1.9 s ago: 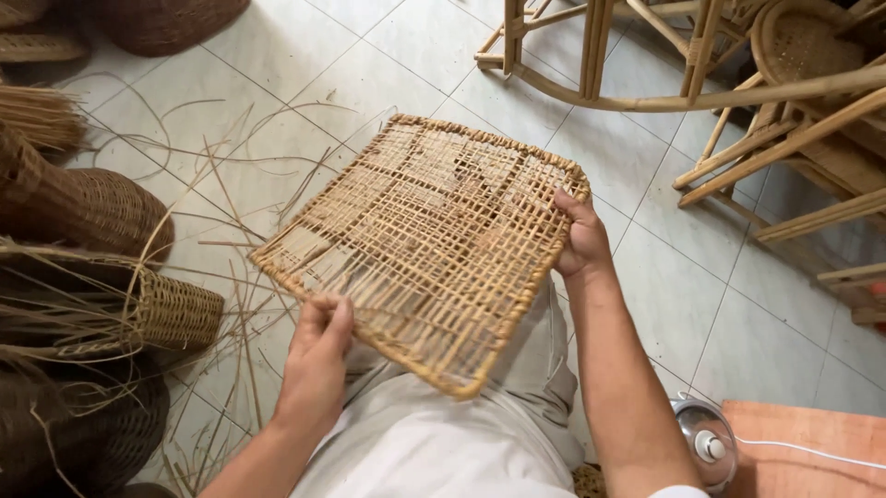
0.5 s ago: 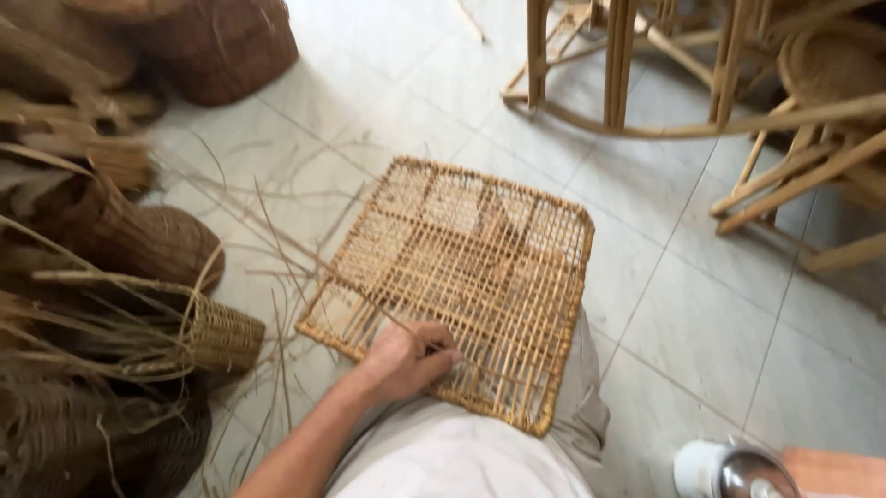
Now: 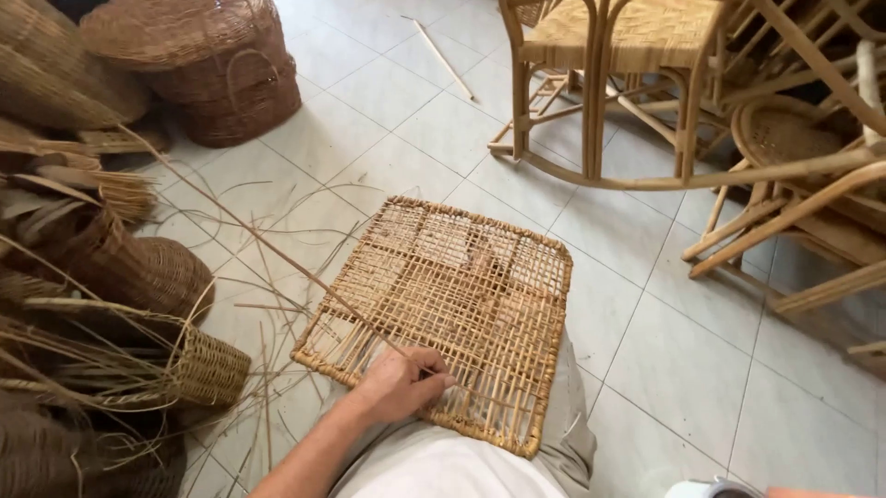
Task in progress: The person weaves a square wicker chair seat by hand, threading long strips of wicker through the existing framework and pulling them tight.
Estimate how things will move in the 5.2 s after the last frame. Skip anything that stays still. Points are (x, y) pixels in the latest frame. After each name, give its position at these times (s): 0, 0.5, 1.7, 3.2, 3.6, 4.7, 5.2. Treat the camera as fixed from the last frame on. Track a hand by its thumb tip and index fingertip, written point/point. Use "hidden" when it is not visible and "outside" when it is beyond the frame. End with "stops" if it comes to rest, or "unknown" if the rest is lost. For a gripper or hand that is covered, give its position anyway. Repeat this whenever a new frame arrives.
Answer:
square woven wicker seat: (440, 315) (456, 339) (461, 326) (473, 319) (469, 316) (467, 318) (465, 322)
long thin wicker strip: (284, 257) (334, 314) (367, 381) (375, 380) (372, 379) (372, 378) (366, 367)
left hand: (453, 385)/(450, 383) (468, 401)/(460, 409) (466, 396)/(465, 403) (458, 395)/(452, 408) (466, 393)/(463, 399) (471, 393)/(467, 399) (472, 388)/(468, 394)

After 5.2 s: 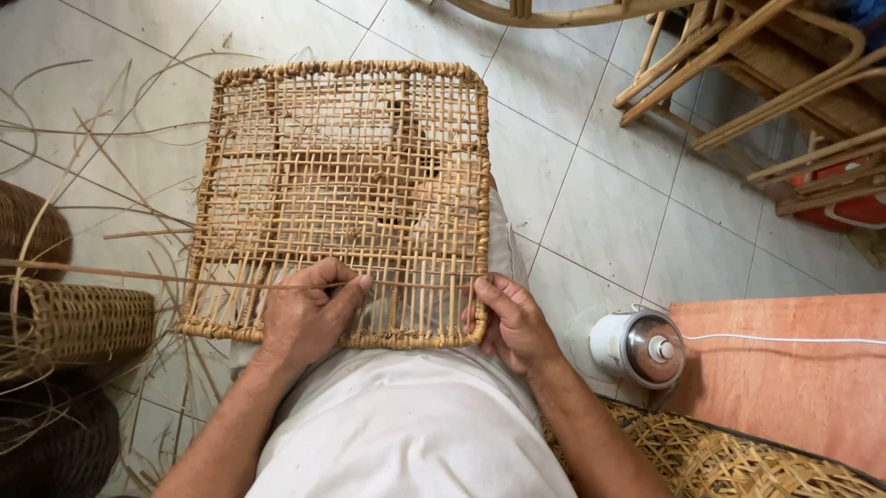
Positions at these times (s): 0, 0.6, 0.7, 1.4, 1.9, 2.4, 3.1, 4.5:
square woven wicker seat: (342, 205) (328, 207) stops
long thin wicker strip: (221, 282) (212, 294) (213, 292) (216, 281) (216, 272) (204, 222) (190, 249) (540, 260)
left hand: (365, 280)/(362, 287) (367, 280)/(360, 285) (367, 281)/(359, 285) (367, 275)/(359, 281) (366, 278)/(359, 281) (292, 244)/(294, 261) outside (426, 328)/(419, 317)
right hand: (478, 278)/(471, 292) (474, 290)/(476, 307) (470, 297)/(481, 298) (455, 278)/(453, 277) (480, 255)/(472, 255) (481, 240)/(469, 232) (422, 249)/(398, 236) (477, 345)/(452, 327)

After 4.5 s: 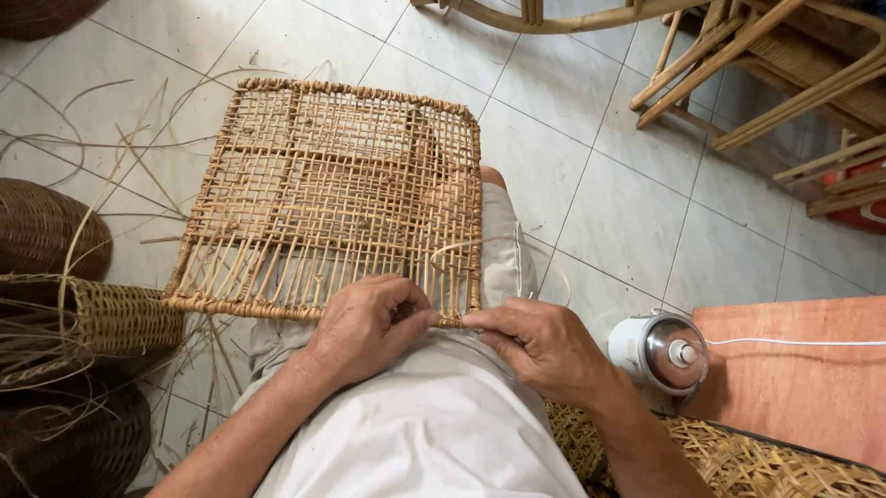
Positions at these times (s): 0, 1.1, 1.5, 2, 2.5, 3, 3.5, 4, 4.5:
long thin wicker strip: (543, 250) (534, 247) (534, 237) (536, 258) (533, 257) (533, 237) (532, 249) (527, 254) (525, 257)
left hand: (434, 317)/(427, 308) (430, 305)/(425, 296) (430, 306)/(425, 294) (429, 306)/(423, 284) (421, 310)/(412, 279) (424, 311)/(415, 302) (423, 310)/(417, 297) (422, 313)/(407, 308) (419, 312)/(406, 305)
right hand: (482, 332)/(457, 315) (494, 289)/(493, 291) (482, 289)/(487, 292) (494, 315)/(492, 314) (476, 309)/(475, 308) (482, 302)/(481, 301) (466, 305)/(465, 302) (469, 309)/(468, 308) (466, 313)/(466, 312)

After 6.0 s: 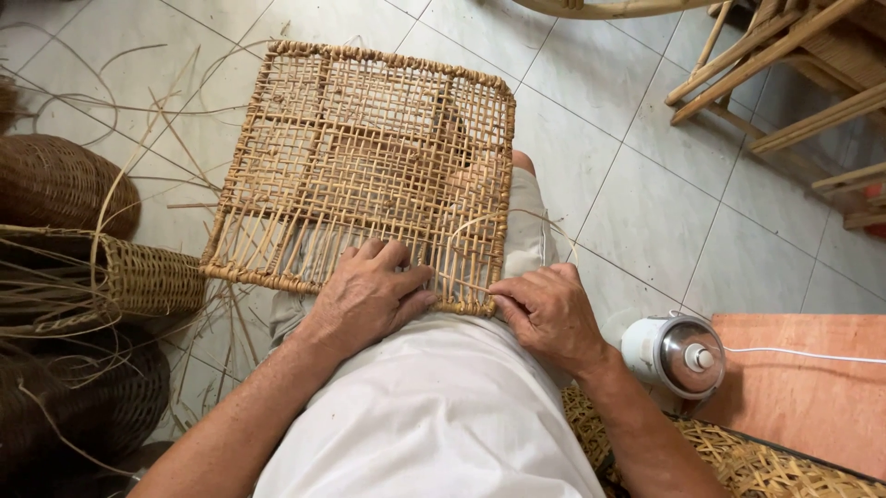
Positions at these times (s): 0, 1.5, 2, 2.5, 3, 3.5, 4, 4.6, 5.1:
left hand: (436, 298)/(427, 277) (437, 295)/(427, 275) (436, 297)/(427, 275) (436, 296)/(420, 264) (439, 299)/(416, 258) (428, 301)/(415, 264) (425, 300)/(412, 261) (419, 298)/(403, 254) (420, 304)/(401, 259)

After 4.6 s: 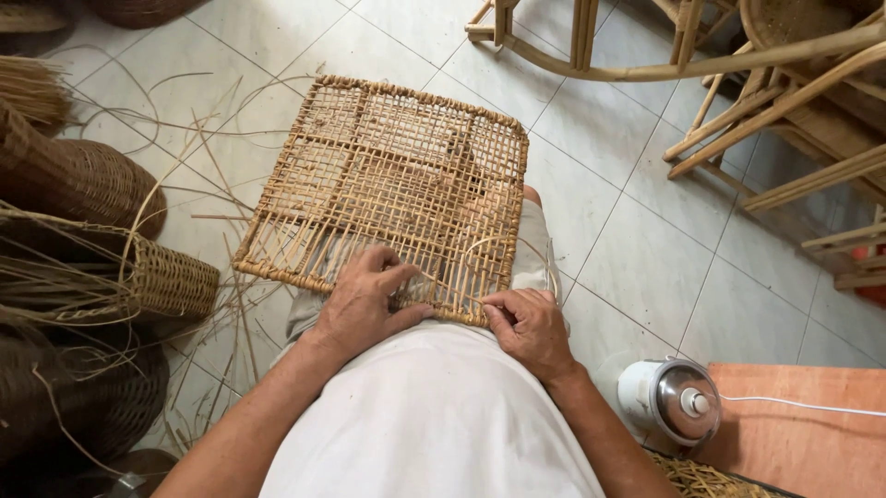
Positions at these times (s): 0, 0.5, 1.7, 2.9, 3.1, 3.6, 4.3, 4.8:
left hand: (428, 312)/(417, 271) (429, 317)/(414, 275) (432, 311)/(418, 281) (433, 315)/(412, 288) (432, 315)/(410, 289) (422, 310)/(408, 275) (421, 299)/(408, 277) (424, 299)/(403, 281)

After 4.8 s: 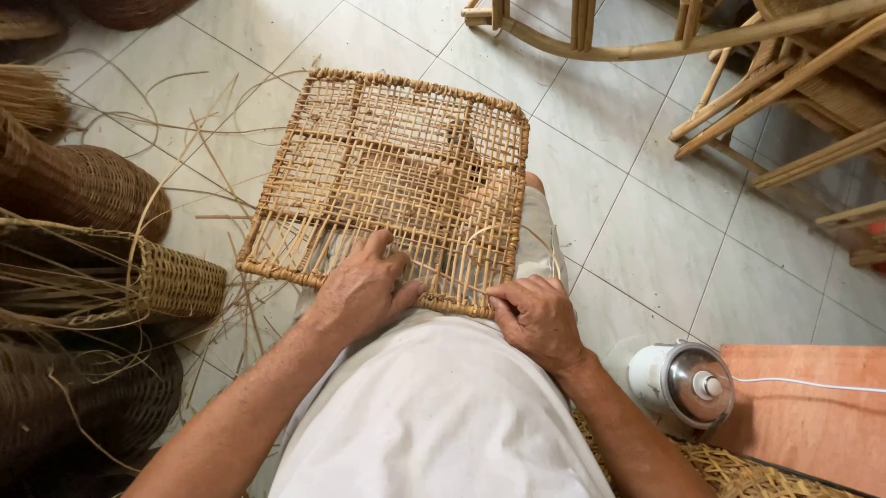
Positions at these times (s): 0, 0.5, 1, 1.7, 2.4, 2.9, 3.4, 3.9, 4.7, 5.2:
left hand: (424, 293)/(402, 275) (415, 294)/(405, 259) (410, 302)/(392, 252) (410, 295)/(401, 261) (411, 291)/(399, 277) (416, 294)/(398, 274) (416, 294)/(396, 254) (414, 301)/(392, 254) (413, 298)/(395, 268) (412, 300)/(395, 267)
right hand: (492, 301)/(489, 298) (491, 299)/(488, 298) (482, 296)/(481, 296) (485, 299)/(483, 296) (485, 295)/(482, 295) (485, 296)/(485, 294) (483, 296)/(483, 295) (482, 294)/(482, 292) (486, 300)/(486, 297) (475, 293)/(475, 292)

